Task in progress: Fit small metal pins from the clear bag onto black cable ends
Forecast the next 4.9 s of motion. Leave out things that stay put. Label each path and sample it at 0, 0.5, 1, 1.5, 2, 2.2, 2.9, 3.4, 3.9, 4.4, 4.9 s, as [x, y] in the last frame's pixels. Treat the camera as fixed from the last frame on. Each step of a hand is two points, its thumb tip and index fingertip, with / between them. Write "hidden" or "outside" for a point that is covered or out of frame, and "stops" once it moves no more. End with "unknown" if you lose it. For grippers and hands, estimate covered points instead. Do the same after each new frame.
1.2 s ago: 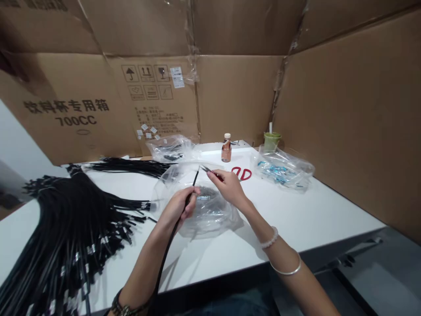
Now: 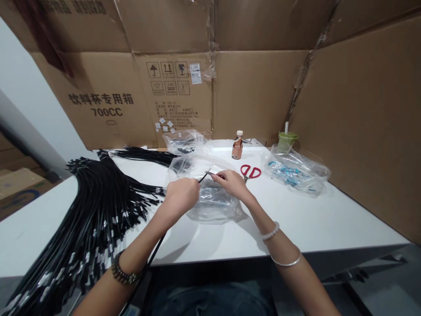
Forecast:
black cable: [160, 242] [152, 244] [153, 231] [152, 229] [152, 207] [147, 209] [140, 210] [149, 218] [184, 242] [189, 241] [190, 244]
small metal snips: [214, 175] [213, 174] [210, 168] [211, 164] [211, 161] [215, 167] [213, 164] [212, 161] [205, 162] [207, 170] [208, 171]
left hand: [202, 191]/[194, 190] [203, 187]/[198, 182] [199, 187]/[195, 181] [198, 186]/[195, 180] [198, 179]/[194, 176] [201, 176]/[196, 177] [204, 173]/[203, 179] [195, 167]/[205, 168] [195, 179]/[197, 175] [195, 185]/[193, 181] [197, 181]/[197, 181]
right hand: [211, 178]/[218, 183] [211, 176]/[216, 175] [209, 169]/[214, 168] unknown

